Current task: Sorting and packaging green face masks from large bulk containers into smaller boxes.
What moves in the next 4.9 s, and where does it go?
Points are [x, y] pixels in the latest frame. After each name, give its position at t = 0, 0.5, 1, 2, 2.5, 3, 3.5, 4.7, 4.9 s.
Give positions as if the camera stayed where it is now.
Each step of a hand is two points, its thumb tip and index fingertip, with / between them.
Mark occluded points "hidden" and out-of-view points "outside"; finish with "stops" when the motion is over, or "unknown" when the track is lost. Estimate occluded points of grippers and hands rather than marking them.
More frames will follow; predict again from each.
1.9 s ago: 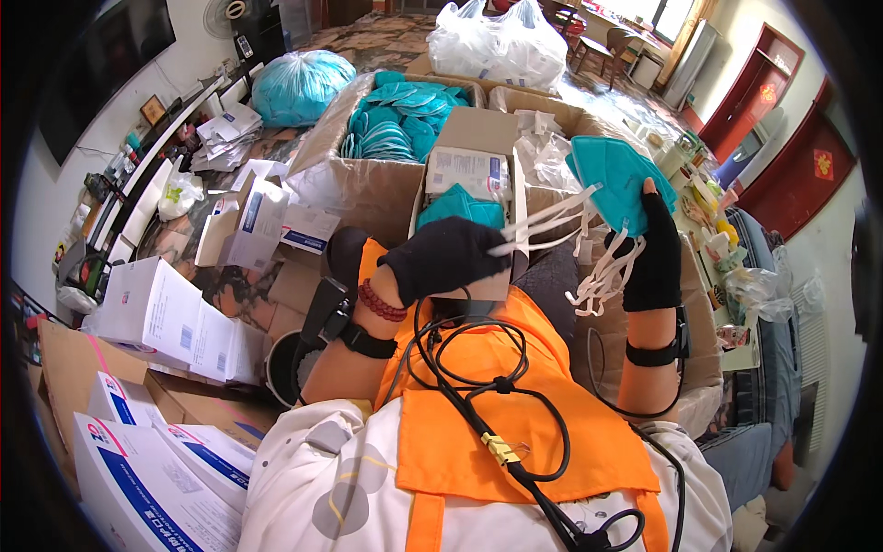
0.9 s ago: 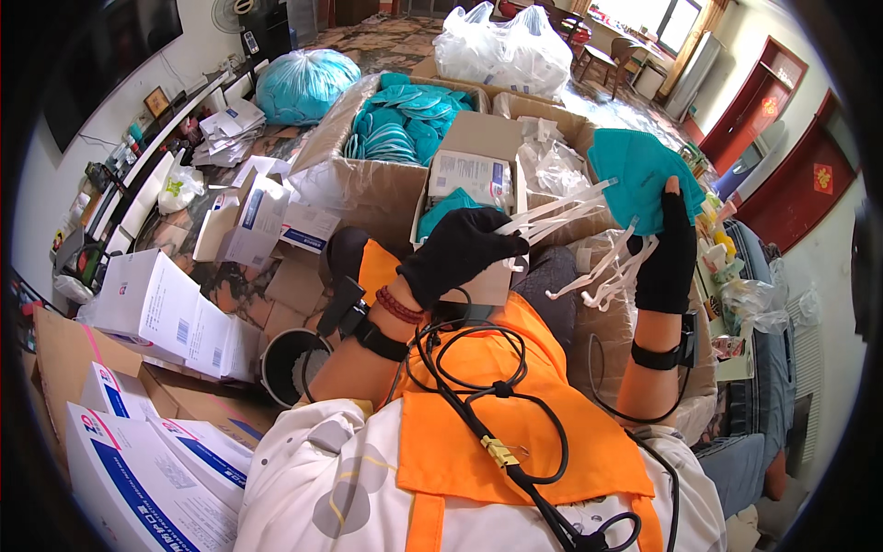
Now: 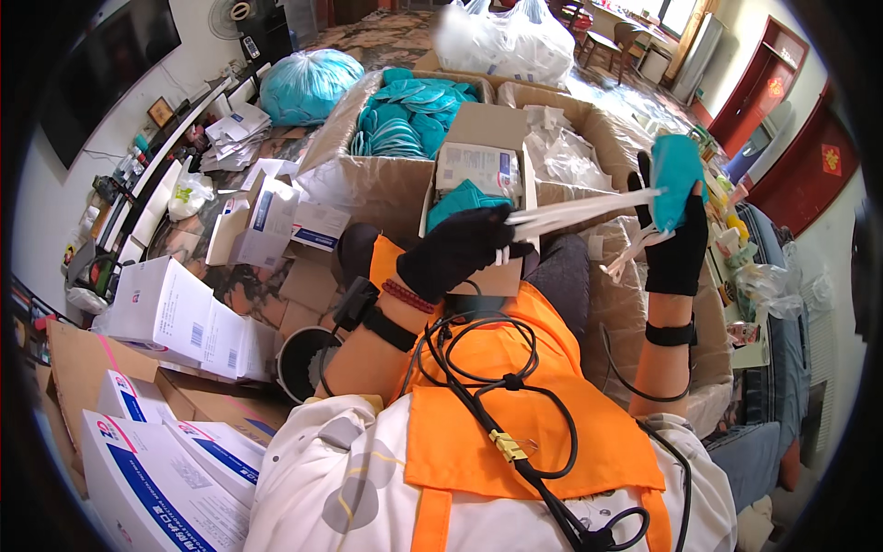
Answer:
stack of teal face masks with white straps: [675, 181] [625, 246] [598, 283] [599, 160] [590, 170] [609, 222] [565, 301] [596, 291] [585, 326]
left hand: [502, 236]/[506, 222] [539, 233]/[539, 245] [538, 248]/[535, 256] [553, 268]/[562, 229] [547, 276]/[552, 254] [548, 228]/[555, 223] [541, 248]/[544, 233] [538, 261]/[558, 241] [546, 247]/[564, 255]
right hand: [696, 181]/[674, 162] [595, 234]/[578, 213] [586, 241]/[552, 252] [602, 169]/[592, 171] [595, 184]/[594, 189] [621, 182]/[599, 188] [562, 248]/[547, 260] [592, 237]/[566, 252] [579, 277]/[560, 286]

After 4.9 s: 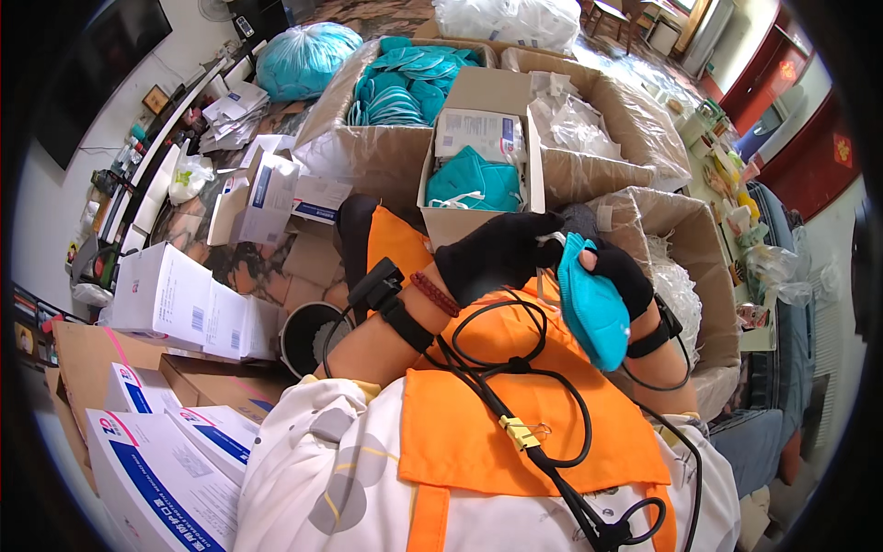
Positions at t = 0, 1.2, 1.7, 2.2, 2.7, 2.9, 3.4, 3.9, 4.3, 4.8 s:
stack of teal face masks with white straps: [592, 304] [570, 154] [559, 197] [592, 189] [548, 214] [521, 213] [531, 203] [483, 202] [478, 256] [460, 259]
left hand: [550, 216]/[569, 225] [543, 246]/[547, 219] [542, 238]/[544, 222] [529, 212]/[544, 212] [323, 272]/[320, 274] [311, 307]/[299, 294] [503, 191]/[502, 167] [453, 182]/[464, 171] [488, 180]/[476, 196] [488, 174]/[517, 201]
right hand: [586, 250]/[566, 258] [583, 157]/[569, 158] [587, 151]/[572, 165] [633, 155]/[611, 162] [585, 160]/[571, 175] [557, 163]/[545, 179] [573, 166]/[547, 180] [626, 162]/[601, 179] [506, 241]/[490, 167] [511, 253]/[454, 210]

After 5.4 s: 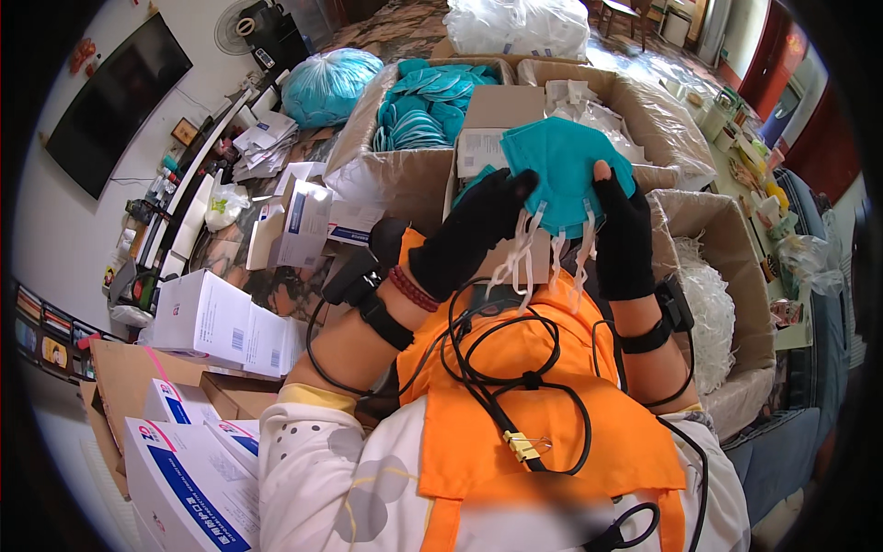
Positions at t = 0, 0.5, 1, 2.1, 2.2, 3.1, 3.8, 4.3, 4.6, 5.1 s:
stack of teal face masks with white straps: [563, 172] [571, 161] [582, 154] [593, 155] [595, 156] [581, 159] stops
left hand: [531, 191]/[543, 190] [520, 180]/[519, 172] [547, 209]/[525, 188] [529, 194]/[536, 204] [528, 196]/[535, 205] [544, 215]/[536, 205] [542, 217]/[541, 210] [529, 206]/[534, 197] [534, 223]/[553, 217] [547, 212]/[537, 217]
right hand: [608, 167]/[592, 162] [580, 184]/[572, 177] [595, 173]/[588, 160] [607, 168]/[601, 157] [607, 168]/[602, 156] [590, 174]/[590, 167] stops

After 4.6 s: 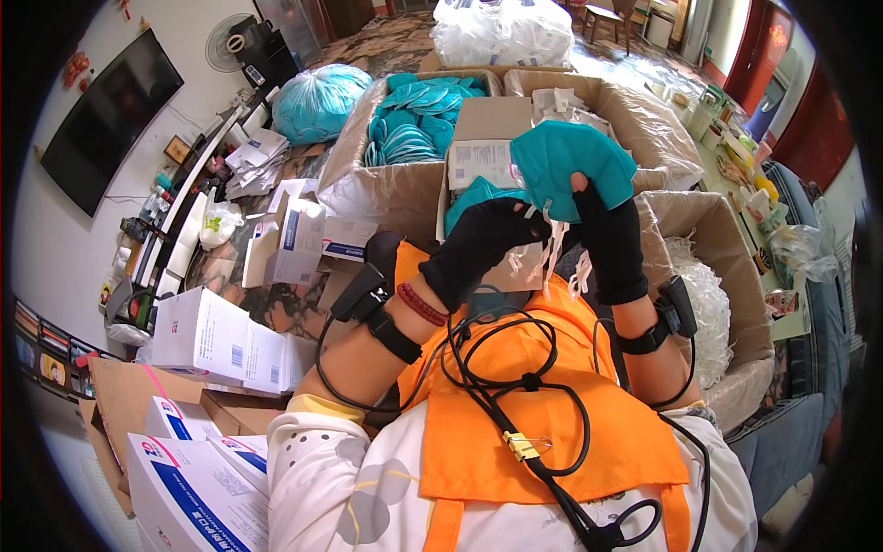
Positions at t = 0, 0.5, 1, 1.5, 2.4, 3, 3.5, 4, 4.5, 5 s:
stack of teal face masks with white straps: [570, 167] [568, 171] [576, 168] [566, 172] [605, 227] [577, 294] [585, 203] [613, 143] [632, 155] [602, 171]
left hand: [525, 230]/[543, 223] [537, 219]/[528, 224] [549, 242]/[550, 232] [548, 240]/[544, 241] [501, 238]/[519, 242] [517, 257]/[527, 264] [542, 263]/[554, 251] [572, 281]/[575, 277] [571, 266]/[577, 261] [466, 239]/[476, 249]
right hand: [580, 177]/[575, 180] [581, 178]/[577, 178] [588, 172]/[580, 170] [583, 174]/[571, 175] [607, 199]/[572, 204] [552, 261]/[531, 268] [560, 230]/[551, 220] [607, 157]/[600, 156] [635, 164]/[625, 160] [641, 156]/[622, 165]

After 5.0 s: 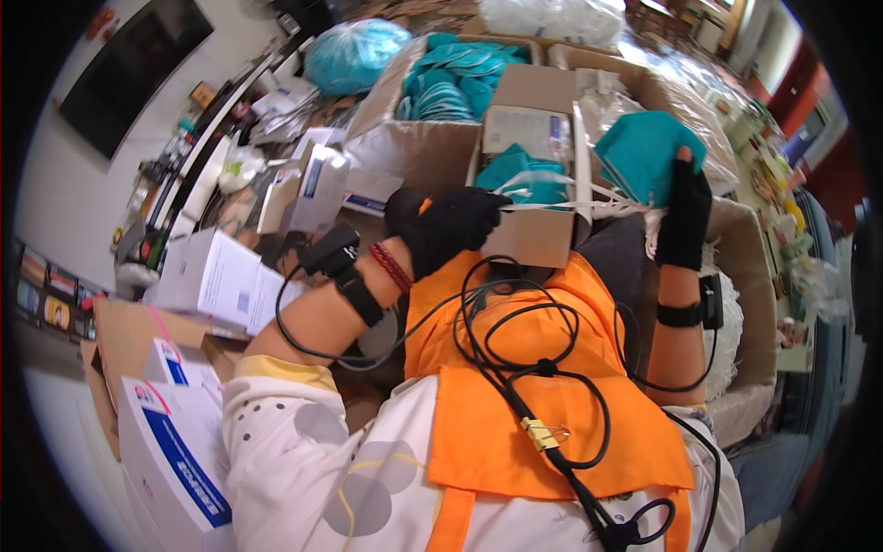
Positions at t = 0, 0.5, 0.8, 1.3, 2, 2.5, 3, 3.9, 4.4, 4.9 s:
stack of teal face masks with white straps: [647, 157] [606, 166] [626, 164] [636, 217] [526, 287] [553, 249] [670, 165] [532, 238] [484, 205] [505, 223]
left hand: [498, 203]/[506, 214] [413, 272]/[428, 283] [420, 284]/[424, 299] [454, 256]/[458, 264] [482, 277]/[491, 265] [491, 282]/[501, 271] [478, 285]/[486, 277] [474, 201]/[486, 194] [465, 188]/[492, 189] [482, 209]/[500, 199]
right hand: [688, 150]/[667, 156] [643, 167]/[613, 163] [648, 181]/[623, 178] [648, 195]/[621, 189] [526, 235]/[512, 244] [559, 216]/[536, 215] [657, 191]/[642, 185] [536, 191]/[553, 211] [583, 171]/[589, 162] [524, 222]/[529, 203]

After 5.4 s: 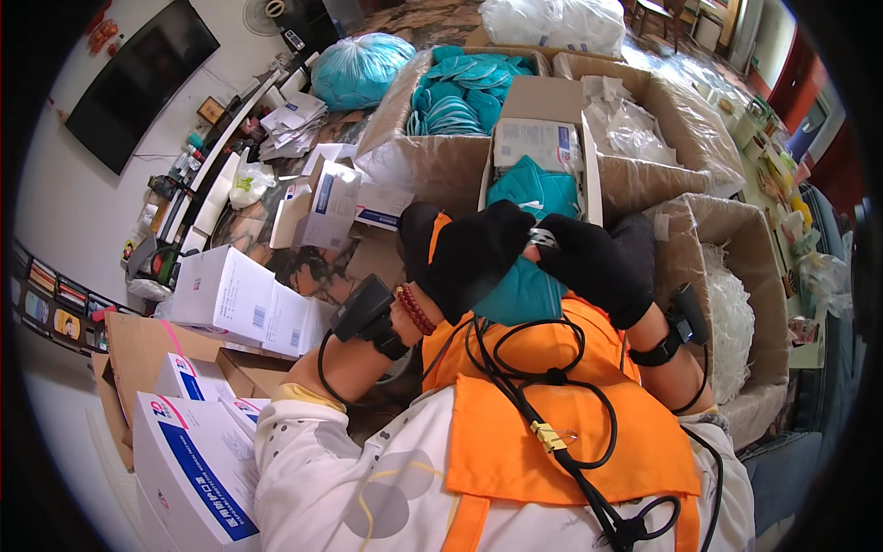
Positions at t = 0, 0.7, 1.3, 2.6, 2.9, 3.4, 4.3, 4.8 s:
stack of teal face masks with white straps: [519, 287] [493, 277] [476, 283] [508, 261] [494, 260] [484, 270] [510, 253] [481, 290]
left hand: [526, 232]/[526, 222] [504, 214]/[498, 212] [506, 215]/[500, 208] [505, 214]/[499, 215] [488, 204]/[477, 211] [490, 206]/[485, 206] [494, 224]/[509, 207] [489, 219]/[497, 199]
right hand: [531, 261]/[534, 234] [523, 256]/[532, 194] [508, 255]/[514, 243] [512, 255]/[517, 236] [540, 222]/[544, 203] [518, 243]/[525, 236] [466, 290]/[478, 302] [541, 230]/[544, 221]

